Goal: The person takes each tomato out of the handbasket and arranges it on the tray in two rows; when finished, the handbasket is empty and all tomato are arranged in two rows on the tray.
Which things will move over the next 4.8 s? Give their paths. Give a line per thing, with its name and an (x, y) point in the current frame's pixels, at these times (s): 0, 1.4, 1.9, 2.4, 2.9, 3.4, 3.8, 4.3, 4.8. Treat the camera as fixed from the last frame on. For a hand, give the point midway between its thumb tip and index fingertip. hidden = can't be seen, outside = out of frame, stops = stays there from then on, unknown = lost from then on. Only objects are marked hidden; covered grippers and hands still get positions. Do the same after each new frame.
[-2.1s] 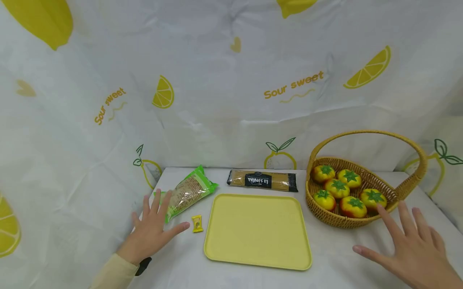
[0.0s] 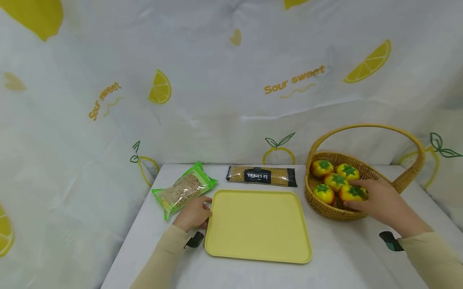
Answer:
yellow-red tomato with green top: (352, 194) (236, 198) (227, 202) stops
right hand: (354, 194) (237, 198) (227, 202) (227, 202) (230, 200) (287, 193) (357, 187) (372, 190) (373, 192)

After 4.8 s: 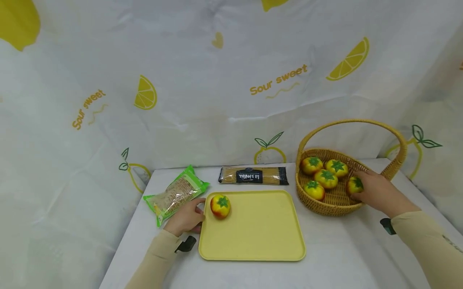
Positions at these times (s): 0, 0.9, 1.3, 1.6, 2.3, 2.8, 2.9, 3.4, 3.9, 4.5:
yellow-red tomato with green top: (356, 185) (354, 182) (331, 179) (310, 180) (255, 196) (249, 202) (248, 203) stops
right hand: (361, 186) (359, 182) (334, 179) (311, 180) (256, 195) (250, 202) stops

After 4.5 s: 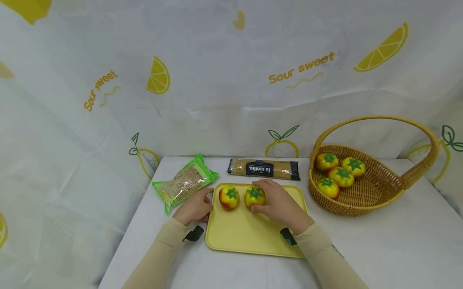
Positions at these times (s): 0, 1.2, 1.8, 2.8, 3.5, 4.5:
yellow-red tomato with green top: (328, 188) hidden (328, 187) (330, 183) (310, 182) (286, 198)
right hand: (258, 197) (305, 185) (334, 186) (334, 183) (317, 182) (291, 197)

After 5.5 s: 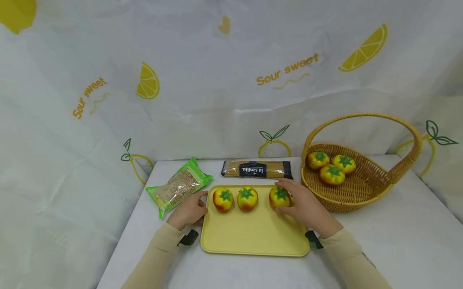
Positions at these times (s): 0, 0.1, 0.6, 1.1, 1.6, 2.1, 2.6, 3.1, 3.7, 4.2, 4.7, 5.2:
yellow-red tomato with green top: (332, 175) (332, 175) (332, 175) (332, 175) (332, 175) (333, 175) (331, 175) (332, 176) (292, 186) (248, 208) (229, 223) (223, 228)
right hand: (282, 197) (283, 197) (285, 193) (321, 179) (338, 176) (337, 176) (338, 176) (339, 177) (301, 188) (254, 209) (234, 224) (227, 230)

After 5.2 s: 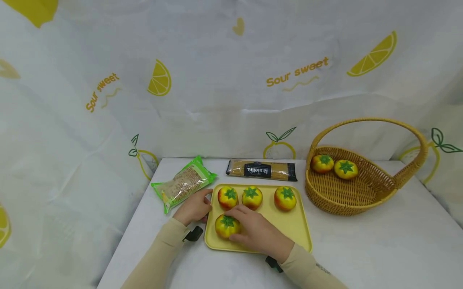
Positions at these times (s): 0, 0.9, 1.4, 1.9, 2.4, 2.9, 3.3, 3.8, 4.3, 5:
right hand: (232, 227) (231, 227) (232, 225) (238, 220) (301, 191) (348, 167) (352, 164) (351, 169) stops

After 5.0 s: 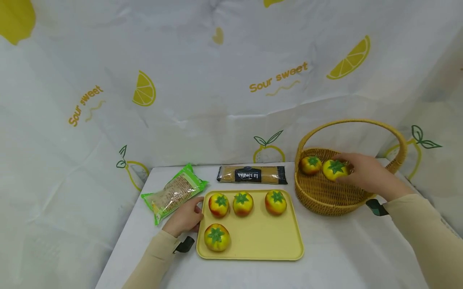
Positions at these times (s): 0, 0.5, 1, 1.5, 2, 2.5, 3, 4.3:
yellow-red tomato with green top: (335, 169) (310, 186) (275, 208) (254, 225) (250, 231) (248, 233) (248, 235) (250, 231)
right hand: (340, 171) (314, 187) (280, 210) (258, 227) (253, 231) (252, 234) (252, 237) (277, 207)

